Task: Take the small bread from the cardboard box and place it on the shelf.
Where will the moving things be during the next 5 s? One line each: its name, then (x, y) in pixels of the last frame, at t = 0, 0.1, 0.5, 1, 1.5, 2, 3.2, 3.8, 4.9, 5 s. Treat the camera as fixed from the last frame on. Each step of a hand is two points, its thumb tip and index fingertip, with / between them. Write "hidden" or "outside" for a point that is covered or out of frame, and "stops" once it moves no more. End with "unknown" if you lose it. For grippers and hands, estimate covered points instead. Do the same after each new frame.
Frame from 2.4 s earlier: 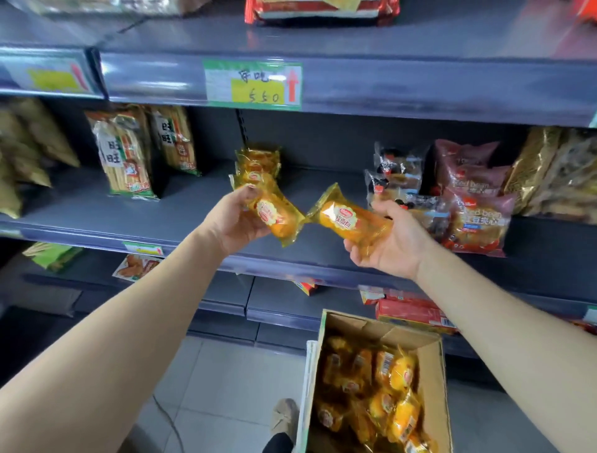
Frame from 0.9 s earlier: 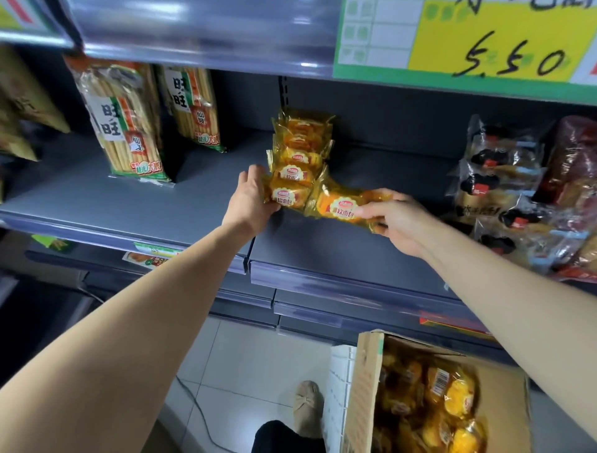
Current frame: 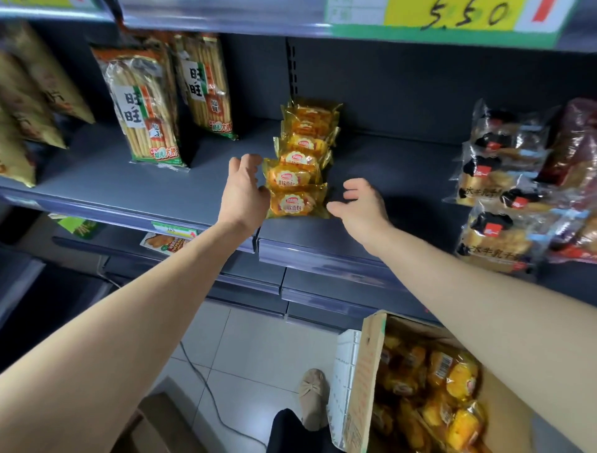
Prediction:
small bread in yellow wrapper: hidden hidden hidden hidden hidden (456, 345) (228, 213) (217, 219) (345, 164) (349, 165)
small bread in yellow wrapper: (438, 411) (438, 411) (438, 411) (438, 411) (436, 416) (477, 399) (341, 231) (273, 219) stops
left hand: (256, 186)/(260, 159) (278, 185)/(284, 160) (446, 328)/(454, 327) (396, 370)/(407, 342) (403, 353)/(404, 342) (444, 332)/(457, 332) (218, 240)/(223, 214) (208, 240)/(199, 214) (343, 153)/(358, 124) (353, 155)/(365, 122)
right hand: (330, 202)/(344, 181) (353, 204)/(354, 189) (472, 361)/(470, 367) (479, 419)/(460, 390) (452, 413)/(430, 392) (482, 415)/(477, 392) (355, 244)/(348, 216) (283, 224)/(278, 209) (383, 149)/(384, 106) (359, 158)/(371, 103)

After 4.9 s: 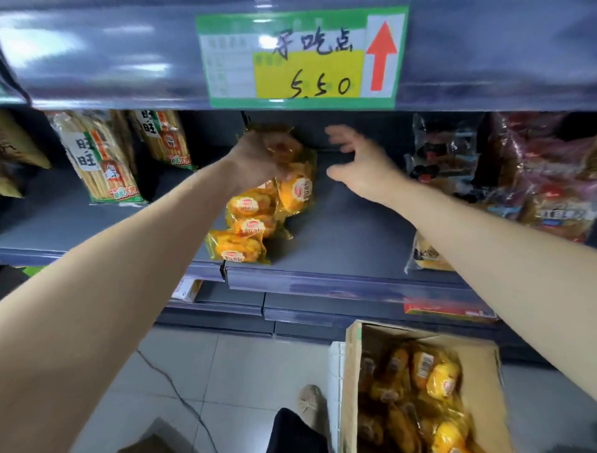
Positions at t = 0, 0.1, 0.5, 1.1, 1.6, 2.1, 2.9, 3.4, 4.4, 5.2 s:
small bread in yellow wrapper: (297, 187) (301, 187) (341, 147) (318, 148) stops
small bread in yellow wrapper: (388, 393) (388, 393) (388, 393) (388, 393) (388, 393) (388, 393) (391, 375) (400, 314) (275, 192) (310, 196)
small bread in yellow wrapper: (443, 380) (443, 380) (443, 380) (443, 380) (443, 380) (444, 384) (439, 380) (481, 342) (332, 166) (316, 163)
left hand: (292, 178)/(302, 149) (302, 178)/(310, 146) (263, 158)/(271, 138) (253, 199)/(264, 187) (358, 267)/(370, 263) (404, 400)/(401, 389) (404, 382)/(398, 370) (417, 336)/(418, 321) (270, 190)/(263, 178) (306, 191)/(305, 176)
right hand: (329, 170)/(325, 130) (308, 181)/(313, 129) (336, 144)/(351, 134) (331, 138)/(358, 136) (403, 241)/(393, 230) (452, 395)/(447, 375) (442, 385)/(443, 345) (494, 328)/(483, 314) (341, 149)/(356, 163) (339, 137)/(349, 155)

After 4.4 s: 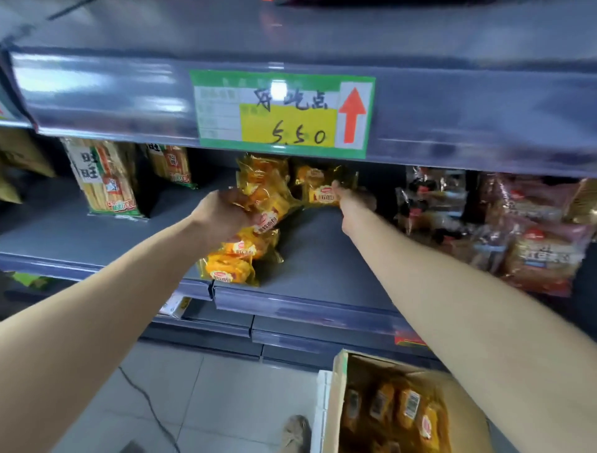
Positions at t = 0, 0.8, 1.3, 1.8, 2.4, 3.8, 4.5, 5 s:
small bread in yellow wrapper: (268, 216) (302, 222) (307, 214) (312, 206) stops
small bread in yellow wrapper: (326, 193) (311, 188) stops
small bread in yellow wrapper: hidden hidden hidden hidden hidden (375, 329) (300, 258) (298, 224)
small bread in yellow wrapper: outside outside outside outside outside (485, 346) (386, 222) (344, 221)
left hand: (262, 215)/(257, 203) (297, 217)/(298, 203) unknown
right hand: (334, 178)/(349, 192) (333, 167)/(344, 184) (361, 162)/(358, 169) (379, 213)/(371, 210) (447, 448)/(438, 434) (509, 339)/(497, 329) (400, 225)/(398, 210) (343, 249)/(349, 198)

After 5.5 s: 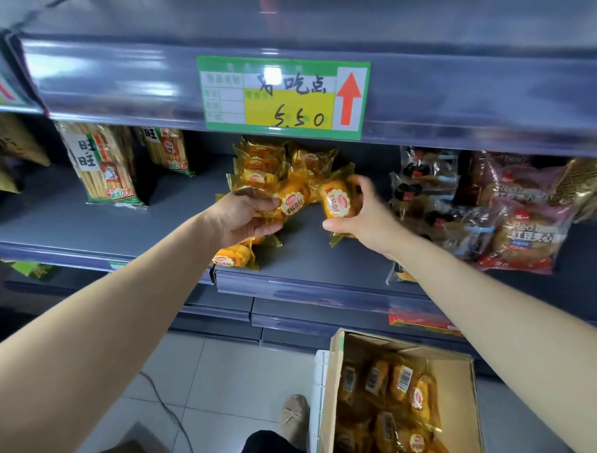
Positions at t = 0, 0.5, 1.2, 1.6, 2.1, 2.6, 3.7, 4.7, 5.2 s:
small bread in yellow wrapper: (291, 200) (283, 198) (262, 189) (253, 191) (256, 193) (289, 200) (312, 228) stops
small bread in yellow wrapper: (338, 203) (336, 203) (339, 204) (315, 205) (301, 203) (308, 207) stops
left hand: (280, 204)/(281, 195) (274, 202)/(273, 192) (251, 196)/(252, 190) (241, 196)/(241, 190) (243, 197)/(243, 192) (275, 200)/(278, 193) (323, 214)/(330, 210) (377, 404)/(390, 375) (385, 385)/(391, 371)
right hand: (321, 226)/(347, 174) (320, 220)/(342, 176) (341, 221)/(345, 184) (325, 215)/(313, 186) (307, 211)/(309, 187) (342, 198)/(336, 178) (394, 284)/(379, 282) (416, 387)/(422, 364) (398, 368)/(402, 367)

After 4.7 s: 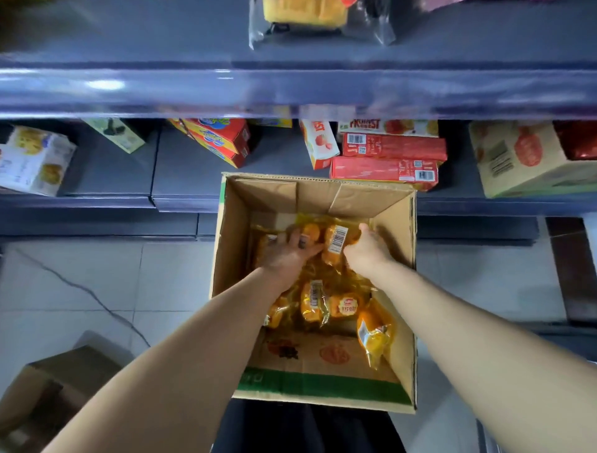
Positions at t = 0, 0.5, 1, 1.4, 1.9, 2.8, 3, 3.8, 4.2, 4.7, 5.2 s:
small bread in yellow wrapper: (307, 237) (302, 240) (290, 227) (162, 31) outside outside outside outside stops
small bread in yellow wrapper: (336, 243) (325, 249) (324, 243) (338, 167) hidden outside outside (45, 16) stops
small bread in yellow wrapper: hidden hidden hidden (264, 311) (264, 311) (264, 311) (264, 311) (264, 311) (264, 311) (278, 313) (296, 282)
small bread in yellow wrapper: (374, 333) (374, 333) (374, 333) (374, 333) (374, 333) (374, 333) (374, 333) (374, 333) (374, 333) (378, 345) (353, 325)
left hand: (302, 272)/(320, 238) (296, 243)/(306, 225) (283, 237)/(285, 212) (131, 55)/(196, 54) outside outside outside outside (284, 175)/(304, 185) (272, 320)/(283, 304) (306, 283)/(301, 264)
right hand: (348, 245)/(361, 221) (328, 228)/(336, 228) (315, 252)/(330, 221) (366, 196)/(296, 165) unknown

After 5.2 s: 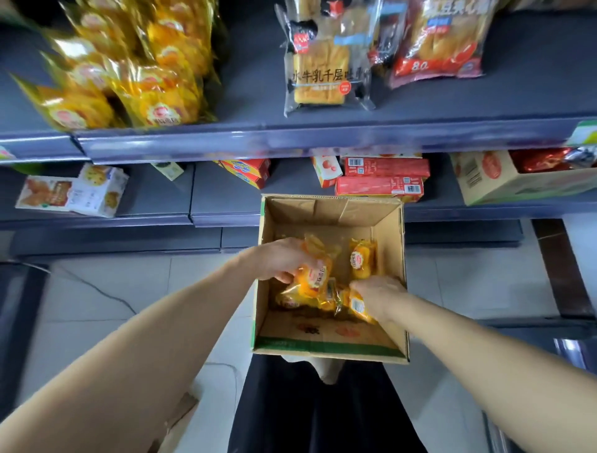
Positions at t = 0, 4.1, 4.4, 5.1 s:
small bread in yellow wrapper: (315, 270) outside outside hidden
left hand: (323, 268)/(318, 257) outside outside (305, 259)/(303, 256)
right hand: (370, 300)/(351, 289) outside outside (348, 275)/(339, 266)

